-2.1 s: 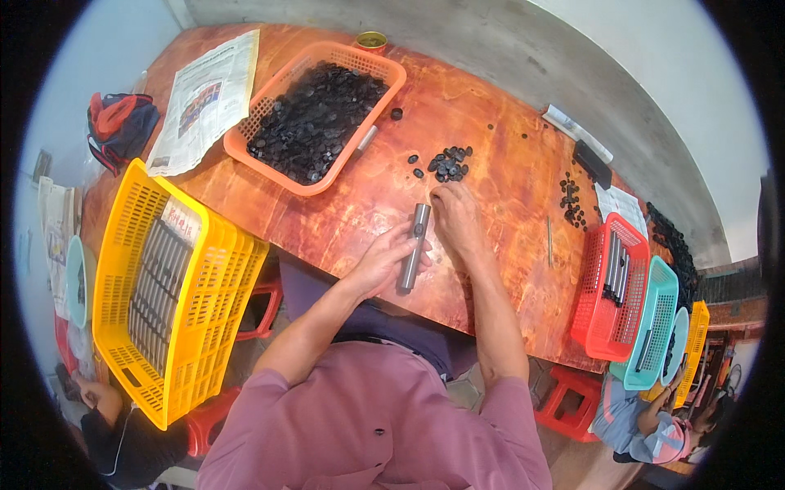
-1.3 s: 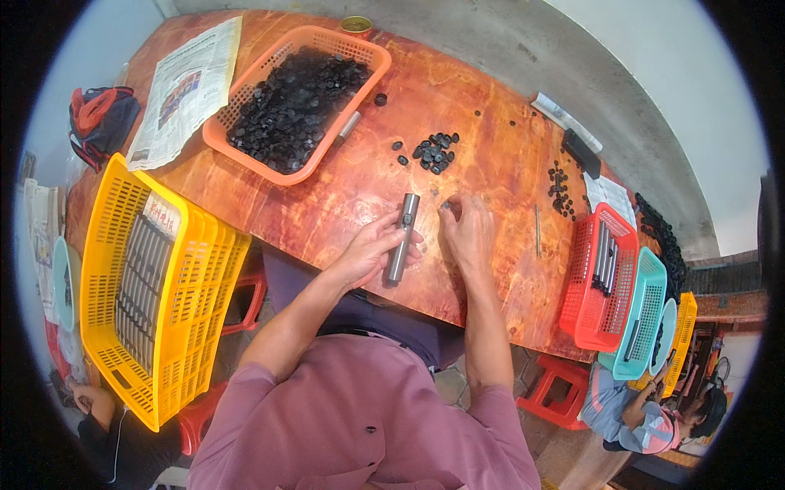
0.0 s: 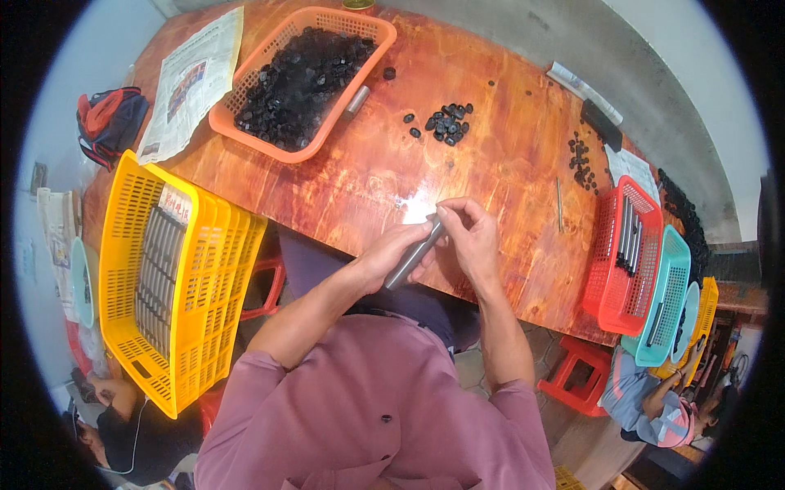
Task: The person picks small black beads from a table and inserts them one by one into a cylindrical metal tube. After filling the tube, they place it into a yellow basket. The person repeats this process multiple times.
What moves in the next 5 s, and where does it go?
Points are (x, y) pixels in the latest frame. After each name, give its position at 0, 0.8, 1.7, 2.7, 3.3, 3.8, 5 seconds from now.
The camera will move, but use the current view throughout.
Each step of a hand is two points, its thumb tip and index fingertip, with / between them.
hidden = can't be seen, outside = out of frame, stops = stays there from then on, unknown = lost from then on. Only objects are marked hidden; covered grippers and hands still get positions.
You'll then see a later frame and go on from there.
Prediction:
gray metal tube: (415, 254) (434, 230) (421, 214) (428, 221) (432, 219) (434, 195) (314, 246)
left hand: (426, 222)/(441, 244) (441, 236)/(445, 218) (432, 228)/(438, 208) (426, 236)/(429, 215) (428, 227)/(432, 205) (435, 215)/(437, 187) (301, 260)/(295, 244)
right hand: (440, 209)/(438, 207) (464, 211)/(463, 196) (458, 225)/(459, 214) (449, 177)/(452, 177) (457, 175)/(457, 177) (462, 164)/(458, 169) (497, 148)/(494, 156)

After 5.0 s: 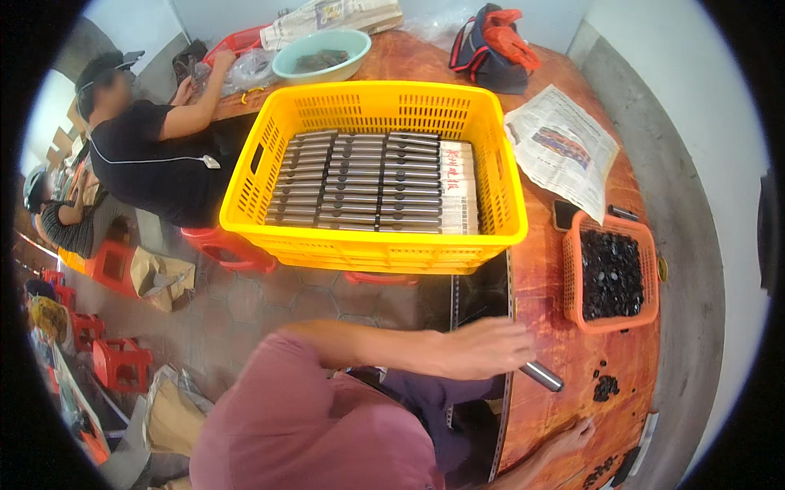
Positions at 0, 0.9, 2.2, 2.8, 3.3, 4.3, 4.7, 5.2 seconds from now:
gray metal tube: (530, 369) (414, 249) hidden hidden hidden hidden hidden hidden
gray metal tube: hidden hidden hidden hidden outside (554, 445) stops
left hand: (509, 359)/(522, 351) (399, 257)/(405, 245) (479, 277)/(491, 277) (554, 372)/(562, 367) (558, 359)/(560, 357) (562, 363)/(561, 360) (565, 371)/(568, 367) outside
right hand: (592, 419)/(583, 419) (588, 428)/(578, 437) (570, 402)/(569, 405) outside outside (538, 453)/(549, 456) stops

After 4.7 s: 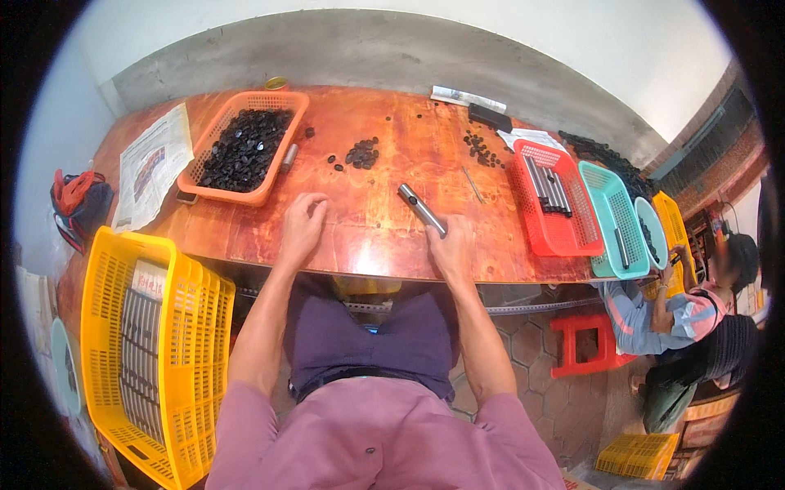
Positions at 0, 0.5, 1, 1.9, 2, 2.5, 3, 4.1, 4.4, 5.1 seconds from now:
gray metal tube: (423, 209) (423, 212) (413, 215) (431, 223) (429, 224) (426, 220) (416, 216) (381, 163) stops
left hand: (326, 206)/(326, 201) (518, 410)/(524, 406) (526, 354)/(521, 342) (393, 176)/(383, 145) (394, 174)/(387, 149) (408, 169)/(404, 157) (383, 148)/(376, 136) (383, 158)/(384, 149) (383, 160)/(386, 154) (385, 164)/(387, 156)
right hand: (431, 228)/(440, 220) (429, 230)/(439, 217) (423, 236)/(430, 219) (440, 242)/(446, 228) (439, 243)/(444, 228) (435, 241)/(442, 228) (426, 237)/(435, 224) (416, 168)/(417, 161) (406, 175)/(405, 164) (416, 173)/(416, 171)

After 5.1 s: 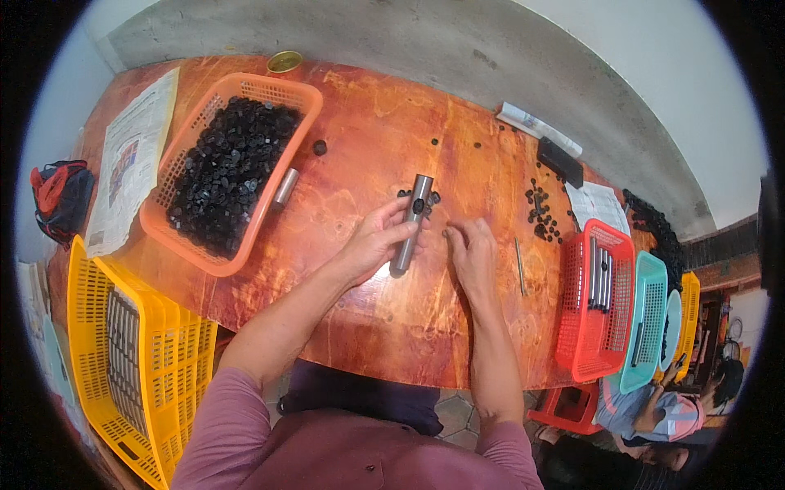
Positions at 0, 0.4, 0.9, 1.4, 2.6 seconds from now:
gray metal tube: (411, 223) (411, 227) (418, 237) (420, 244) (419, 250)
left hand: (415, 223)/(421, 201) (414, 221)/(421, 205) (421, 233)/(431, 212) (423, 232)/(435, 213) (421, 233)/(432, 220)
right hand: (454, 229)/(454, 225) (448, 239)/(451, 228) (450, 240)/(457, 228) (439, 246)/(448, 230) (435, 245)/(441, 230)

